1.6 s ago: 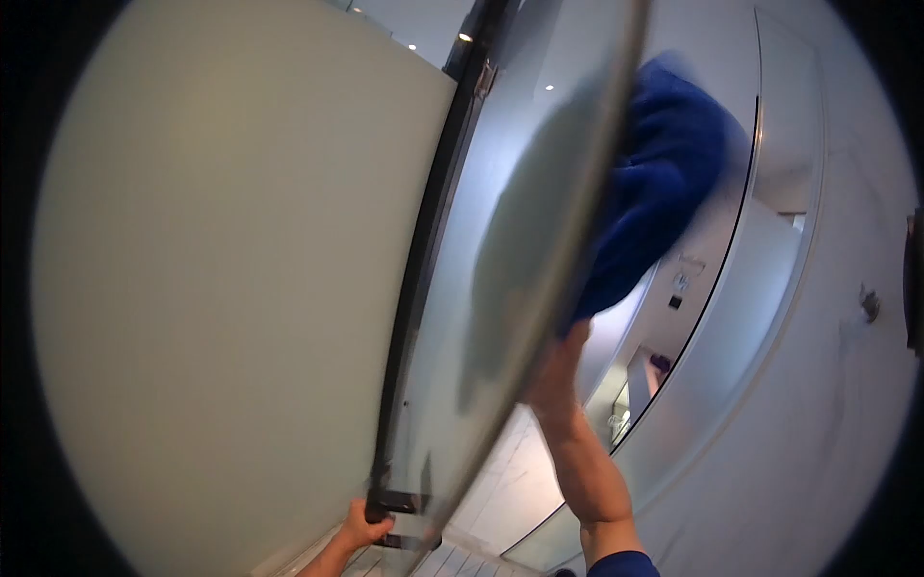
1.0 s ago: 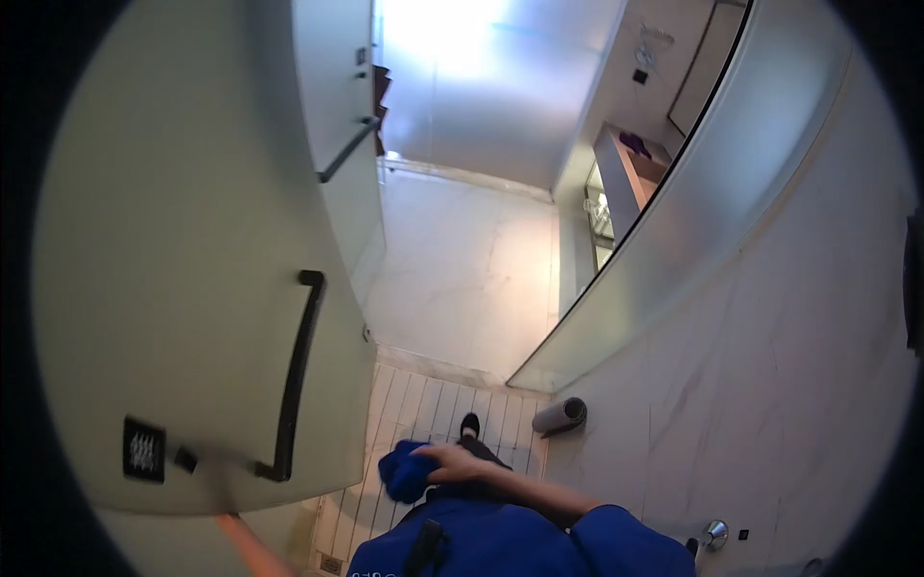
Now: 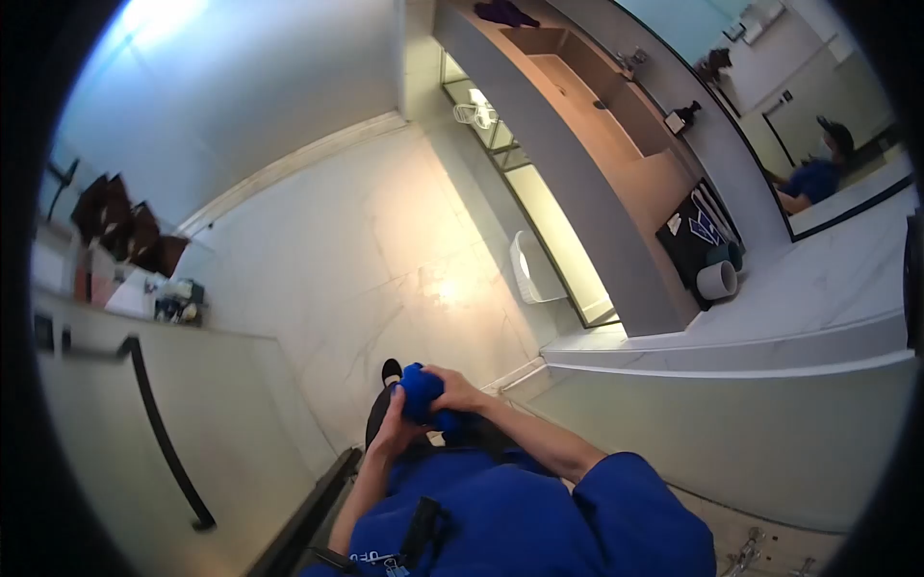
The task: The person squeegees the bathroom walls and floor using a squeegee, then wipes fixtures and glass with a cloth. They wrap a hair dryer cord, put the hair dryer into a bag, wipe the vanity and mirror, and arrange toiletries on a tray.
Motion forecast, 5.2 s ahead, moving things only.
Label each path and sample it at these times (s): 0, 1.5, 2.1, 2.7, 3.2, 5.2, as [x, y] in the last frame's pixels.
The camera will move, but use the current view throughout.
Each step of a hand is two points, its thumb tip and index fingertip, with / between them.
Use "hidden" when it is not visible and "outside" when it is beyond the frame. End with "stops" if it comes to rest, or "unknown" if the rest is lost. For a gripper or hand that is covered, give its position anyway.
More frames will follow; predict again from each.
blue cleaning cloth: [420, 394] [598, 284] [527, 244] [487, 261] [462, 260] [378, 180]
white perforated plastic basket: [534, 268] [519, 263] [514, 268] [515, 272] [513, 271] [509, 297]
cream printed drawstring bag: hidden [506, 119] [506, 119] [506, 119] hidden [490, 89]
left hand: [399, 390]/[416, 386] [486, 257]/[486, 257] [474, 264]/[474, 263] [478, 262]/[478, 260] [476, 258]/[481, 251] [367, 176]/[376, 175]
right hand: [430, 411]/[420, 375] [596, 286]/[609, 291] [528, 252]/[531, 245] [487, 263]/[486, 264] [470, 264]/[464, 251] [478, 111]/[491, 99]

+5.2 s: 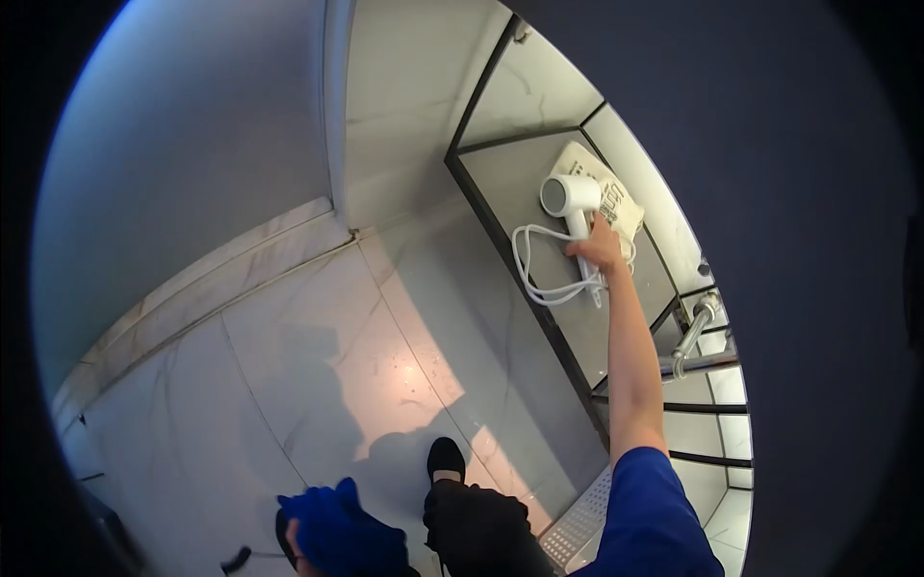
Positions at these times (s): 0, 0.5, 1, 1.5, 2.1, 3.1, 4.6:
blue cleaning cloth: [344, 531] outside hidden outside stops
white corded hair dryer: [575, 212] [555, 313] hidden hidden hidden hidden hidden
cream printed drawstring bag: [609, 195] [586, 312] hidden hidden hidden hidden hidden
left hand: [307, 513]/[330, 503] outside/[421, 573] unknown
right hand: [570, 253]/[594, 215] [544, 376]/[549, 348] unknown

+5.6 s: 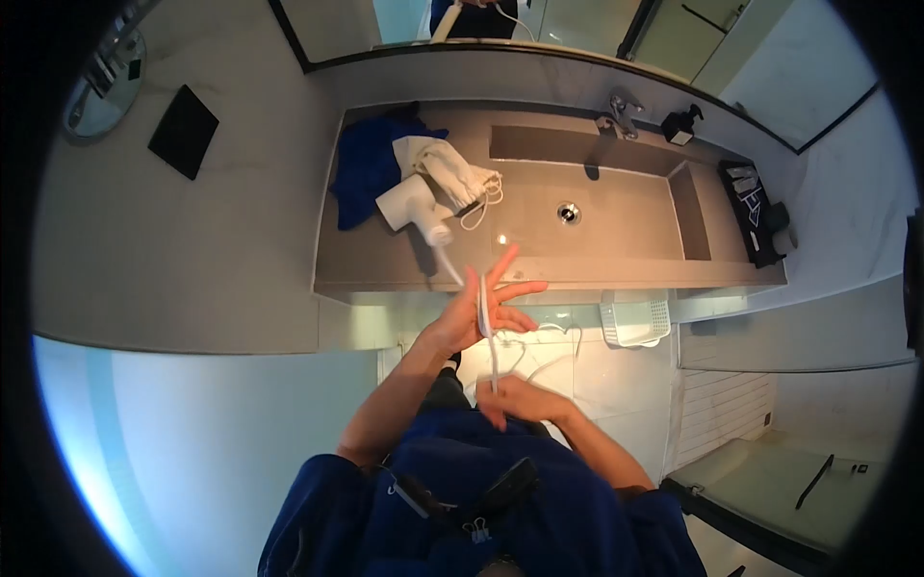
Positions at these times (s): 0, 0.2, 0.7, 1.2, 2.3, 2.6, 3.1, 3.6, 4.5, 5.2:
left hand: [469, 266]/[514, 259] [483, 277]/[524, 290] [493, 297]/[517, 293] [505, 274]/[525, 253] [491, 288]/[493, 280] [489, 271]/[490, 283] [471, 333]/[478, 296] [481, 327]/[480, 313] [486, 312]/[481, 304] [501, 261]/[494, 266]
right hand: [491, 379]/[499, 393] [526, 313]/[528, 324] [498, 319]/[504, 333] [521, 295]/[491, 305] [512, 314]/[499, 306] [482, 330]/[509, 294] [479, 346]/[479, 323] [494, 330]/[492, 319] [487, 332]/[499, 329] [503, 300]/[506, 309]

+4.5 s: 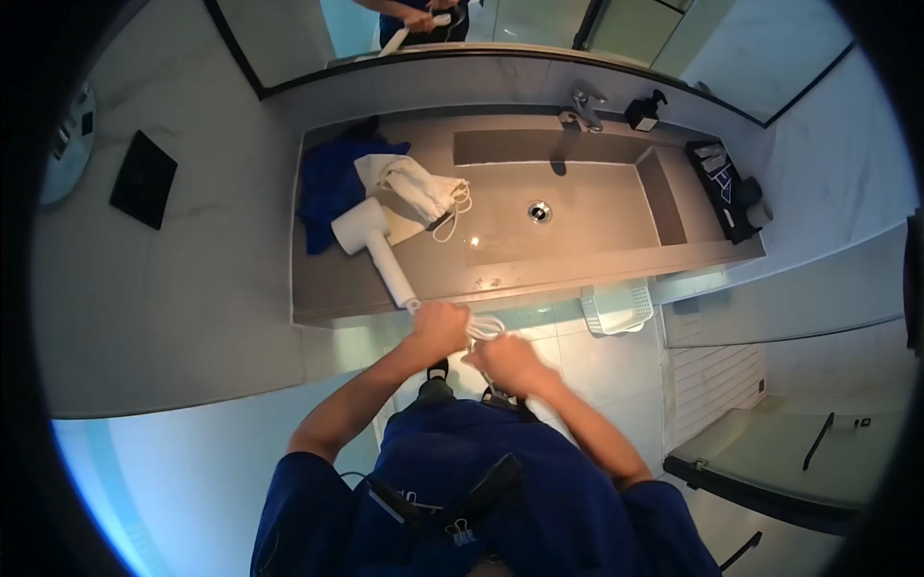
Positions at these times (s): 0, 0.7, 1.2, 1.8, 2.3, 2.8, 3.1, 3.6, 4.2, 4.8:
white corded hair dryer: [374, 241] [372, 250] [362, 230] [374, 219] [380, 218] [391, 215] [397, 225] [403, 221] [385, 213] [348, 207]
left hand: [465, 330]/[459, 322] [473, 280]/[467, 285] [477, 282]/[467, 288] [485, 298]/[477, 284] [494, 274]/[487, 266] [491, 266]/[493, 252] [491, 272]/[490, 263] [508, 279]/[505, 253] [503, 290]/[504, 246] [446, 272]/[441, 231]
right hand: [469, 352]/[480, 346] [481, 319]/[485, 327] [474, 337]/[485, 351] [500, 317]/[518, 318] [507, 300]/[494, 305] [510, 314]/[500, 284] [497, 291]/[503, 267] [517, 271]/[526, 266] [514, 279]/[516, 275] [471, 269]/[472, 270]

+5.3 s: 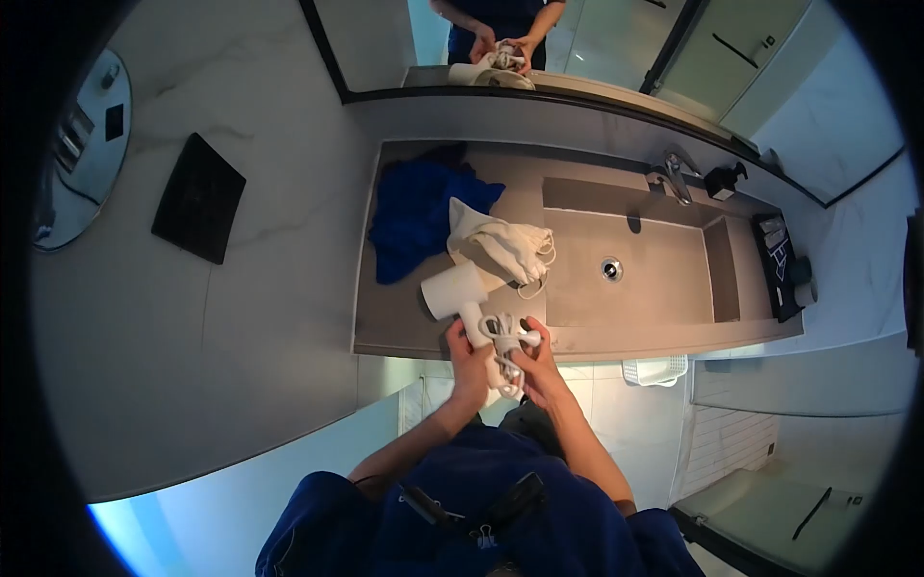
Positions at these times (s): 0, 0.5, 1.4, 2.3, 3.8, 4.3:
white corded hair dryer: [466, 307] [597, 322] [593, 310] [551, 328] hidden hidden
cream printed drawstring bag: [498, 248] [498, 248] [484, 286] [501, 274] [492, 274] [489, 275]
left hand: [488, 343]/[467, 317] [556, 327]/[556, 317] [518, 333]/[508, 301] [538, 310]/[539, 303] [501, 339]/[487, 330] [488, 340]/[482, 342]
right hand: [510, 357]/[531, 319] [616, 378]/[621, 335] [629, 372]/[622, 315] [565, 356]/[556, 310] [536, 342]/[538, 331] [552, 330]/[553, 328]

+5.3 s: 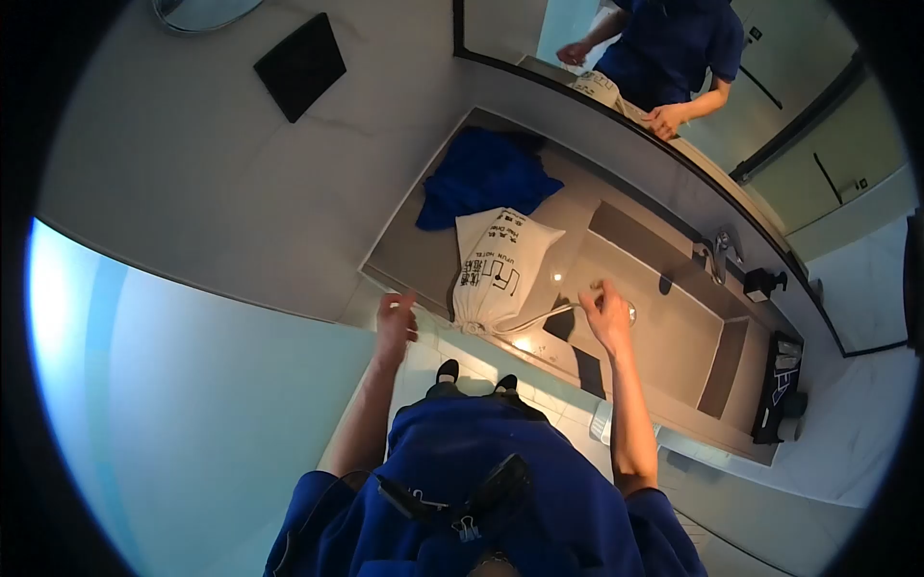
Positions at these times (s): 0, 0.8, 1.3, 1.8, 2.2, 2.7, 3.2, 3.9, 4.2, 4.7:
blue cleaning cloth: [485, 176] [485, 176] [485, 176] [485, 176] [485, 176] [454, 297] [472, 385] [490, 269] [447, 65] [510, 12]
cream printed drawstring bag: [500, 267] [448, 395] [441, 371] hidden hidden hidden hidden hidden hidden hidden
purple cleaning cloth: [527, 143] [527, 143] [527, 143] [527, 143] [527, 143] [527, 143] [484, 272] [531, 358] [619, 524] [619, 524]
left hand: [411, 296]/[406, 302] [393, 406]/[389, 403] [449, 406]/[432, 394] [437, 453]/[431, 445] [392, 342]/[389, 330] [457, 287]/[443, 258] [464, 413]/[451, 388] [492, 330]/[375, 278] unknown
right hand: [584, 294]/[593, 289] [509, 377]/[484, 343] [473, 375]/[457, 374] [472, 294]/[473, 291] [455, 387]/[445, 363] [505, 270]/[494, 246] [485, 308]/[474, 269] [523, 363]/[541, 258] unknown

